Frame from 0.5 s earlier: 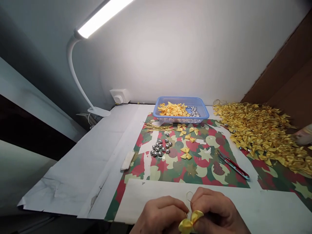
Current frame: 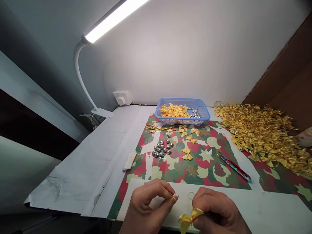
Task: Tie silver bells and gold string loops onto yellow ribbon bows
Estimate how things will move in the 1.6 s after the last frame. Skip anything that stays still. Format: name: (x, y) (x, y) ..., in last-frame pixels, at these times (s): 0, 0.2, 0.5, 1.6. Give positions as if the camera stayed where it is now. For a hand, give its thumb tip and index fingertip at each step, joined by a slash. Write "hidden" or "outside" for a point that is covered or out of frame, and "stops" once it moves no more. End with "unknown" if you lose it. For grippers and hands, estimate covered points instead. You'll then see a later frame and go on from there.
yellow ribbon bow with gold loop: (190, 220) (193, 214) (194, 209) (213, 206)
short piece of gold string: (175, 198) (174, 200) (167, 203) (172, 208)
left hand: (172, 196)/(171, 209) (175, 201)/(167, 209) (178, 212)/(163, 211) (176, 217)/(168, 217)
right hand: (194, 222)/(191, 225) (196, 215)/(194, 220) (194, 208)/(196, 215) (215, 201)/(219, 215)

